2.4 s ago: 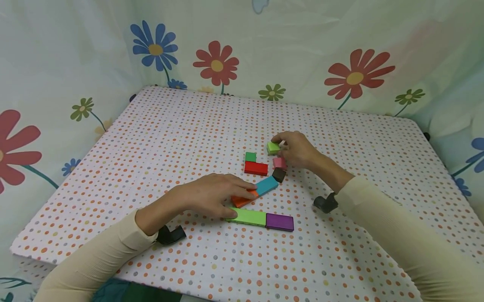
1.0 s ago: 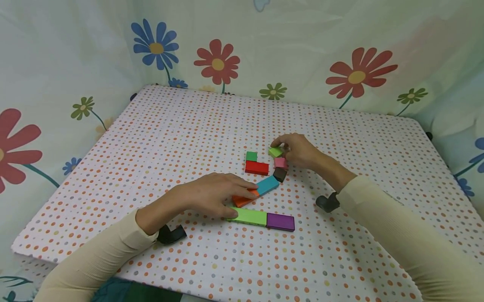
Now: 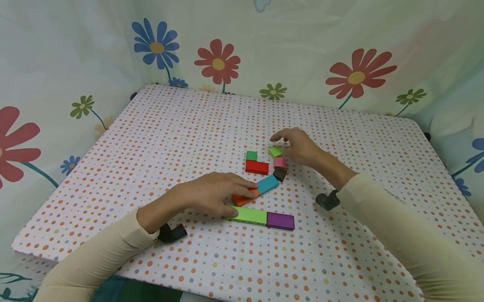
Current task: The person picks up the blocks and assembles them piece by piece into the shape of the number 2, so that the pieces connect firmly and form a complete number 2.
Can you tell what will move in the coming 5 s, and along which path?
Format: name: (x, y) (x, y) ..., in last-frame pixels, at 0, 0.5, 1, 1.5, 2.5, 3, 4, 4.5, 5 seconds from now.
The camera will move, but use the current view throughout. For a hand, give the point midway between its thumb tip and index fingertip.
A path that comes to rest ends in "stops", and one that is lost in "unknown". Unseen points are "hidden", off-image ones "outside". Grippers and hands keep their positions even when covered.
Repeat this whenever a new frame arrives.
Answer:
red rectangular block: (257, 167) (257, 167) (257, 167) (257, 166) (256, 164) (255, 158) (258, 151) (258, 146) (258, 142)
right hand: (290, 145) (276, 150) (269, 161) (268, 169) (267, 166) (267, 160) (269, 151) (269, 147) (269, 144)

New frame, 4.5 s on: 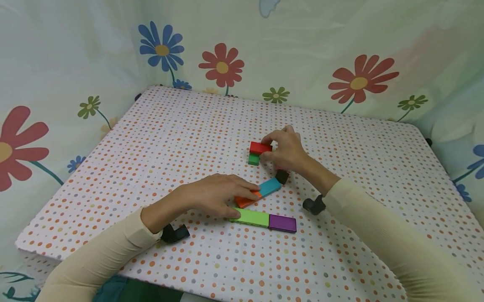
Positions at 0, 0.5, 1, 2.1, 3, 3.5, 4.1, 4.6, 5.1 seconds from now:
right hand: (272, 149) (272, 146) (272, 146) (272, 149) (271, 146) (269, 151) (280, 182) (285, 196) (284, 201)

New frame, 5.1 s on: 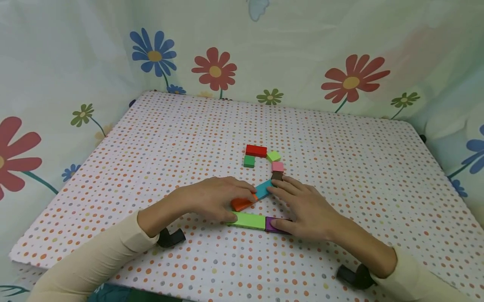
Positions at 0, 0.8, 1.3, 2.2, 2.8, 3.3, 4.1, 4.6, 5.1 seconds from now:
small dark green square block: (249, 161) (249, 161) (249, 161) (250, 161) (249, 160) (248, 160) (238, 157) (238, 152) (239, 149)
left hand: (256, 211) (260, 187) (255, 159) (257, 160) (258, 163) (257, 164) (247, 159) (246, 155) (247, 152)

